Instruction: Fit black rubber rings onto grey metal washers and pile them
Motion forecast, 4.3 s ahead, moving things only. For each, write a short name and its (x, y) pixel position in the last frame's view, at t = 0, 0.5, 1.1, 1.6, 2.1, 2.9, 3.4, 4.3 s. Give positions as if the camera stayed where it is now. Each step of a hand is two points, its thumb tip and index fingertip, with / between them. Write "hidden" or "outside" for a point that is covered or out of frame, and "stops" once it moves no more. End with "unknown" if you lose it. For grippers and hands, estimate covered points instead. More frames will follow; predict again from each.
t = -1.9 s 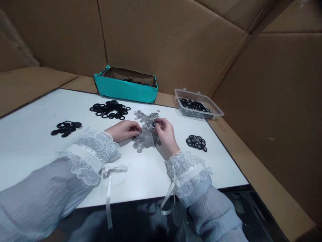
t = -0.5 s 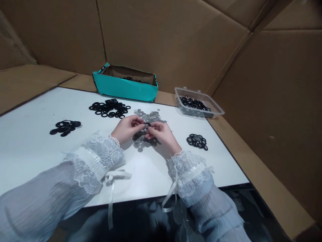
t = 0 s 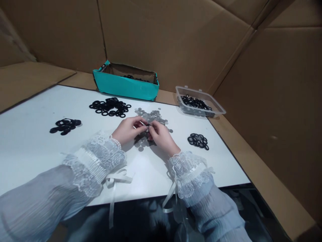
left hand: (149, 128)/(148, 126) (148, 125)/(146, 128) (146, 123)/(144, 126) (147, 129)/(144, 131) (147, 128)/(144, 132) (146, 126)/(141, 129) stops

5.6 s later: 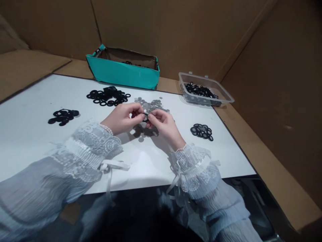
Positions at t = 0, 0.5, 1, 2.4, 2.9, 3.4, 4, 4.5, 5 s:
left hand: (145, 117)/(142, 120) (145, 114)/(143, 118) (147, 117)/(146, 118) (149, 117)/(147, 117) (150, 117)/(148, 119) (147, 115)/(147, 116) (150, 122)/(150, 117) (150, 120)/(152, 114) (149, 117)/(146, 118)
right hand: (144, 114)/(149, 119) (144, 113)/(147, 116) (148, 114)/(148, 113) (148, 116)/(151, 119) (147, 116)/(150, 120) (147, 115)/(150, 116) (146, 118)/(149, 122) (148, 116)/(150, 121) (150, 116)/(150, 112)

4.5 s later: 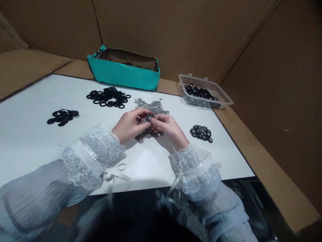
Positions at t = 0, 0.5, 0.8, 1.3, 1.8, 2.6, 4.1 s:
left hand: (151, 122)/(153, 116) (150, 119)/(147, 120) (148, 118)/(148, 119) (149, 118)/(148, 119) (150, 120)/(148, 122) (151, 118)/(149, 120) (154, 123)/(153, 125)
right hand: (149, 118)/(151, 123) (151, 117)/(152, 114) (146, 120)/(146, 113) (150, 117)/(147, 113) (150, 118)/(144, 115) (150, 116)/(147, 113) (154, 121)/(147, 120)

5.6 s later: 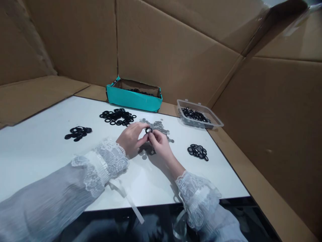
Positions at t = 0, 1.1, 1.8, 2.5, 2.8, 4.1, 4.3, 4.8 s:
black rubber ring: (148, 130) (159, 133) (151, 136) (153, 136) (151, 138) (151, 136) (151, 135) (152, 139)
left hand: (147, 133)/(149, 128) (149, 143)/(149, 143) (151, 137)/(150, 136) (153, 137)/(149, 141) (152, 139)/(148, 143) (150, 134)/(147, 138) (150, 134)/(147, 137) (153, 140)/(150, 144)
right hand: (148, 133)/(148, 138) (159, 133)/(158, 133) (149, 139)/(151, 140) (153, 136)/(154, 138) (150, 136)/(153, 140) (151, 137)/(153, 142) (151, 134)/(152, 141) (152, 135)/(155, 144)

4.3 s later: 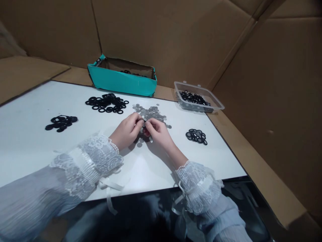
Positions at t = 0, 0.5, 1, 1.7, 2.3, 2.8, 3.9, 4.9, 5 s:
black rubber ring: (144, 123) (146, 128) (145, 128) (146, 129) (145, 130) (145, 131) (145, 129) (144, 127) (144, 126)
grey metal washer: (143, 124) (146, 128) (145, 128) (146, 129) (145, 130) (145, 131) (145, 129) (144, 127) (144, 126)
left hand: (143, 122)/(140, 125) (146, 128)/(144, 132) (146, 126)/(142, 129) (147, 131)/(144, 134) (146, 130)/(142, 132) (147, 131)/(145, 134) (145, 129)/(144, 131) (145, 125)/(141, 128) (145, 124)/(141, 127)
right hand: (144, 122)/(146, 129) (146, 123)/(150, 132) (145, 124)/(148, 131) (145, 124)/(151, 135) (145, 127)/(148, 133) (146, 126)/(152, 134) (147, 126)/(152, 135) (146, 124)/(149, 131) (144, 124)/(147, 130)

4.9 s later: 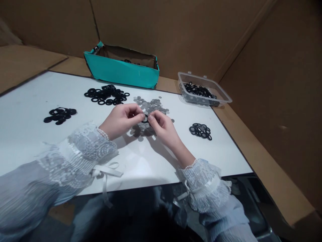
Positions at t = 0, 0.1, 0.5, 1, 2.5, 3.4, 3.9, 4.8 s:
black rubber ring: (145, 119) (144, 117) (145, 117) (145, 118) (165, 112) hidden hidden hidden
grey metal washer: (145, 119) (144, 118) (145, 118) hidden (165, 112) hidden hidden hidden
black rubber ring: hidden hidden hidden hidden hidden (133, 101) (157, 116) (148, 119)
left hand: (146, 117)/(141, 120) (146, 116)/(141, 119) (147, 118)/(145, 120) (148, 119)/(147, 120) (136, 107)/(135, 109) (132, 105)/(132, 104) (140, 118)/(140, 118) (146, 119)/(144, 120)
right hand: (146, 116)/(150, 123) (145, 116)/(148, 122) (145, 118)/(146, 115) (146, 120)/(140, 115) (170, 111)/(165, 109) (158, 111)/(158, 114) (158, 111)/(160, 117) (147, 120)/(149, 124)

